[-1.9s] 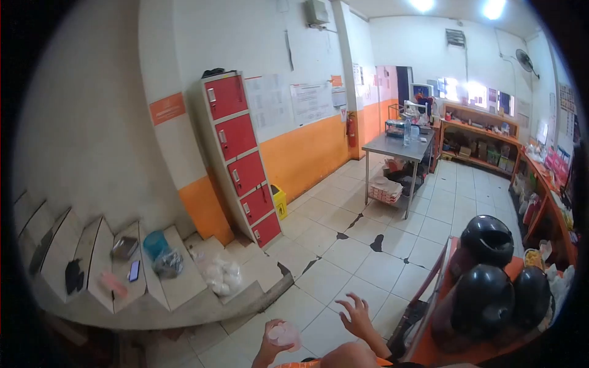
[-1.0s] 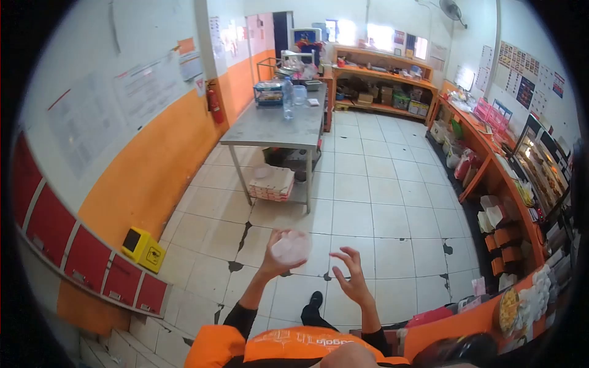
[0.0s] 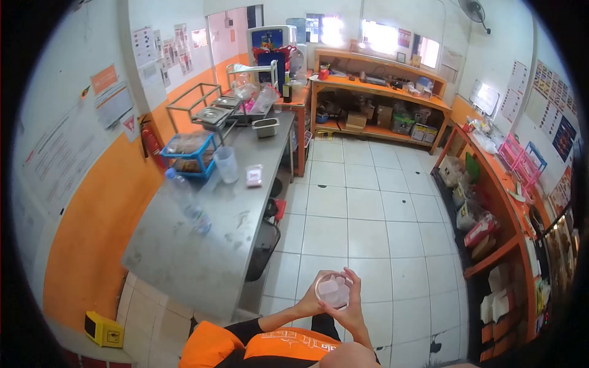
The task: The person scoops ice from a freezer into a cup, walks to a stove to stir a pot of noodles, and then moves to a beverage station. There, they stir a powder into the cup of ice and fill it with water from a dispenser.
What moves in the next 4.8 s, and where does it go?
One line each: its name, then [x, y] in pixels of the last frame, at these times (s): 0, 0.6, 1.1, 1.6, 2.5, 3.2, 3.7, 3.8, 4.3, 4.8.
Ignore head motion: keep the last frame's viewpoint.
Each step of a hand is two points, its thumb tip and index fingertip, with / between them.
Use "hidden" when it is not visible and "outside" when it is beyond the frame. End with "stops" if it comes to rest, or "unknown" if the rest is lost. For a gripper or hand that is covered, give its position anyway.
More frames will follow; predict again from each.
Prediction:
clear plastic cup of ice: [333, 291] [329, 149] [287, 115] [277, 122] [280, 116] stops
clear lidded jar with white label: hidden [297, 89] [297, 89] [297, 89] [298, 93] [312, 87] [311, 89] [309, 90] [292, 84] [294, 81]
left hand: [341, 303]/[335, 271] [337, 163]/[324, 151] [292, 116]/[280, 117] [283, 126]/[277, 130] [302, 92]/[295, 96] [315, 82]/[307, 85] [316, 84]/[306, 87] [314, 86]/[304, 88] [298, 79]/[287, 73] [284, 70]/[275, 64]
right hand: [320, 301]/[346, 269] [345, 154]/[347, 138] [367, 119]/[368, 116] [340, 89]/[338, 84] [289, 79]/[288, 76] [299, 77]/[296, 77] [312, 80]/[305, 80] [310, 81]/[303, 80] [299, 75]/[291, 69] [303, 71]/[293, 59]

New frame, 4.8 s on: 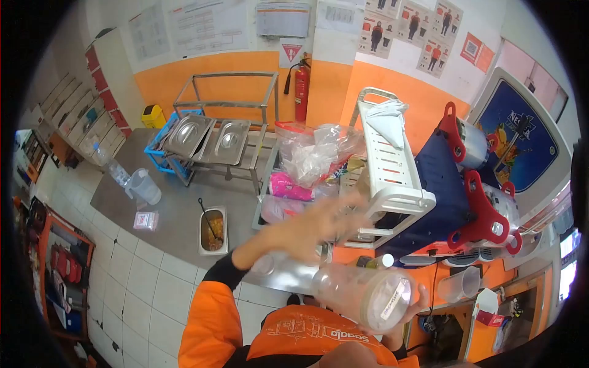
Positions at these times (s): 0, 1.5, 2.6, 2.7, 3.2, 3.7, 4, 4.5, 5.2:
clear lidded jar with white label: [364, 294] [345, 174] [366, 210] stops
yellowish jar of powder: hidden hidden [361, 196] [361, 196] [360, 188] [359, 180] [327, 174] [331, 324] [377, 312]
round clear jar lid with yellow label: hidden hidden hidden hidden hidden hidden [315, 166] [334, 333] [400, 316]
small clear measuring cup: [478, 283] [478, 283] [478, 283] [478, 283] [478, 283] [478, 283] [478, 283] [478, 283] [496, 293]
left hand: [341, 260]/[366, 212] [339, 197]/[353, 147] [363, 176]/[363, 154] [358, 169]/[360, 145] [361, 198]/[380, 180] [351, 187]/[364, 159] [312, 192]/[324, 142] [330, 335]/[351, 263] [394, 333]/[404, 303]
right hand: [348, 333]/[421, 286] [366, 296]/[430, 256] [431, 306]/[447, 291] [428, 301]/[445, 287] [422, 305]/[438, 290] [430, 335]/[441, 322] [440, 338]/[445, 325] [493, 317]/[488, 313] [495, 298]/[502, 298]

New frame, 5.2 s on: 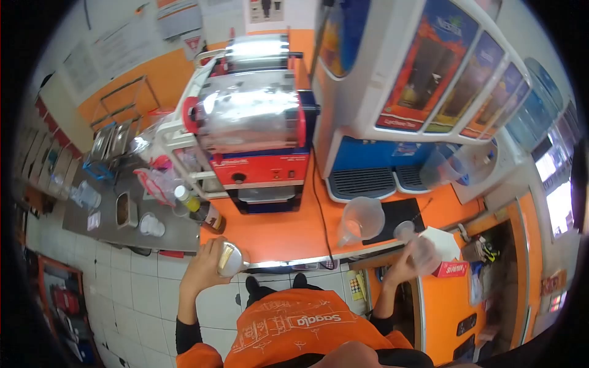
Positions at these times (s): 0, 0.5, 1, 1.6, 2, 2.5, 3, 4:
yellowish jar of powder: [230, 259] [231, 254] [224, 289] [209, 275] [224, 276] [232, 269] [219, 262] [233, 229]
round clear jar lid with yellow label: [227, 258] [229, 250] [225, 272] [214, 262] [222, 272] [305, 243] stops
small clear measuring cup: [405, 232] [270, 234] [260, 236] [260, 236] [260, 236] [260, 236] [260, 236] [252, 238]
left hand: [229, 279]/[224, 241] [240, 270]/[213, 237] [222, 301]/[224, 265] [188, 292]/[205, 262] [204, 290]/[225, 263] [217, 286]/[236, 258] [218, 276]/[211, 240] [230, 236]/[216, 210]
right hand: [405, 239]/[419, 239] [259, 245]/[270, 226] [207, 287]/[210, 255] [204, 278]/[187, 232] [221, 296]/[186, 263] [294, 261]/[299, 227] [290, 239]/[294, 225] [249, 246]/[259, 232]

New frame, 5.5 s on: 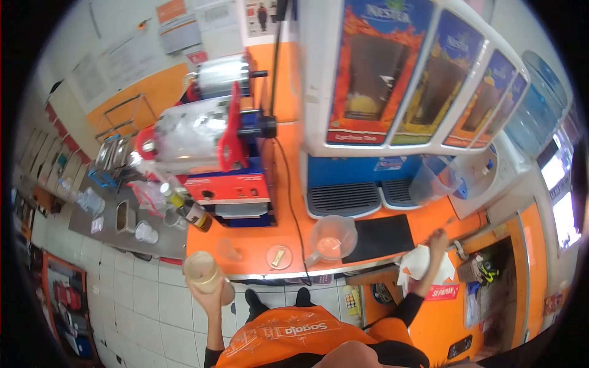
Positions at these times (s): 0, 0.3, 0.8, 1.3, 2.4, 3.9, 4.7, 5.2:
yellowish jar of powder: [207, 276] [206, 266] [195, 276] [181, 262] [196, 255] [196, 265] [196, 255] [193, 253]
long twisted metal bar spoon: [444, 227] [420, 267] [199, 284] [198, 276] [226, 254] [208, 278] [238, 249] [228, 257]
left hand: [221, 279]/[191, 269] [221, 277]/[191, 253] [202, 291]/[186, 259] [183, 280]/[182, 249] [203, 272]/[188, 241] [204, 281]/[194, 252] [206, 270]/[185, 244] [203, 268]/[182, 242]
right hand: [435, 231]/[434, 230] [455, 267]/[445, 267] [219, 295]/[203, 288] [207, 288]/[204, 287] [254, 248]/[248, 257] [213, 277]/[212, 279] [271, 243]/[263, 251] [249, 266]/[248, 271]

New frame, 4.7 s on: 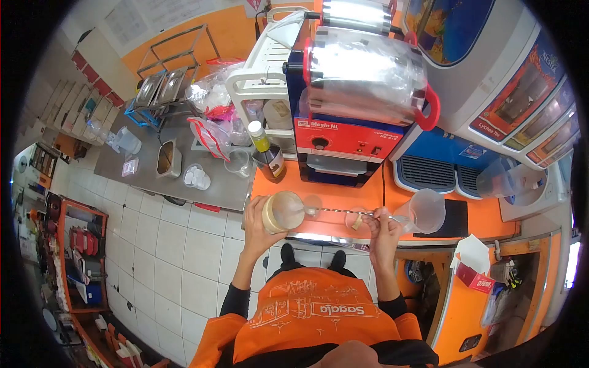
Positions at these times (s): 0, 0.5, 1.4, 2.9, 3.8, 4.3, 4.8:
yellowish jar of powder: [281, 213] [275, 210] [281, 219] [284, 222] [272, 211] [288, 227] [279, 218]
long twisted metal bar spoon: [352, 213] [348, 223] [329, 219] [321, 228] [344, 229] [327, 243] [329, 222]
left hand: [287, 230]/[269, 198] [282, 228]/[263, 196] [289, 230]/[269, 205] [290, 227]/[275, 213] [282, 223]/[256, 201] [291, 231]/[279, 221] [289, 225]/[265, 208]
right hand: [384, 209]/[373, 217] [364, 234]/[357, 238] [357, 213]/[345, 222] [337, 224]/[328, 232] [359, 234]/[354, 237] [329, 242]/[327, 244] [359, 212]/[349, 221]

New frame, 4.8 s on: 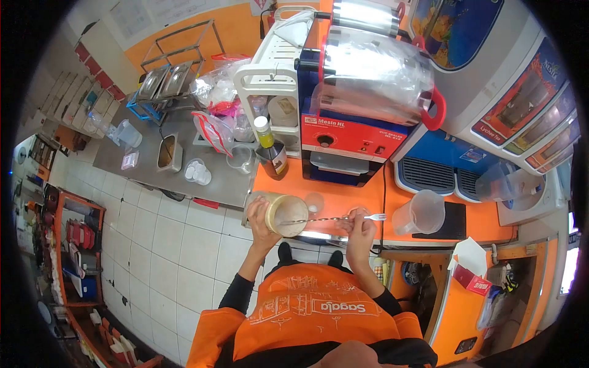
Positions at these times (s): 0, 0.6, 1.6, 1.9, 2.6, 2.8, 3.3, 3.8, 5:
long twisted metal bar spoon: [331, 219] [354, 218] [330, 222] [338, 214] [353, 221] [335, 238] [328, 223] [350, 210] [327, 226]
right hand: [361, 210]/[351, 219] [380, 222]/[369, 228] [355, 215]/[345, 223] [372, 207]/[363, 214] [386, 234]/[375, 238] [348, 241]/[343, 241] [352, 215]/[341, 224] [384, 206]/[375, 213] [348, 220]/[338, 227]

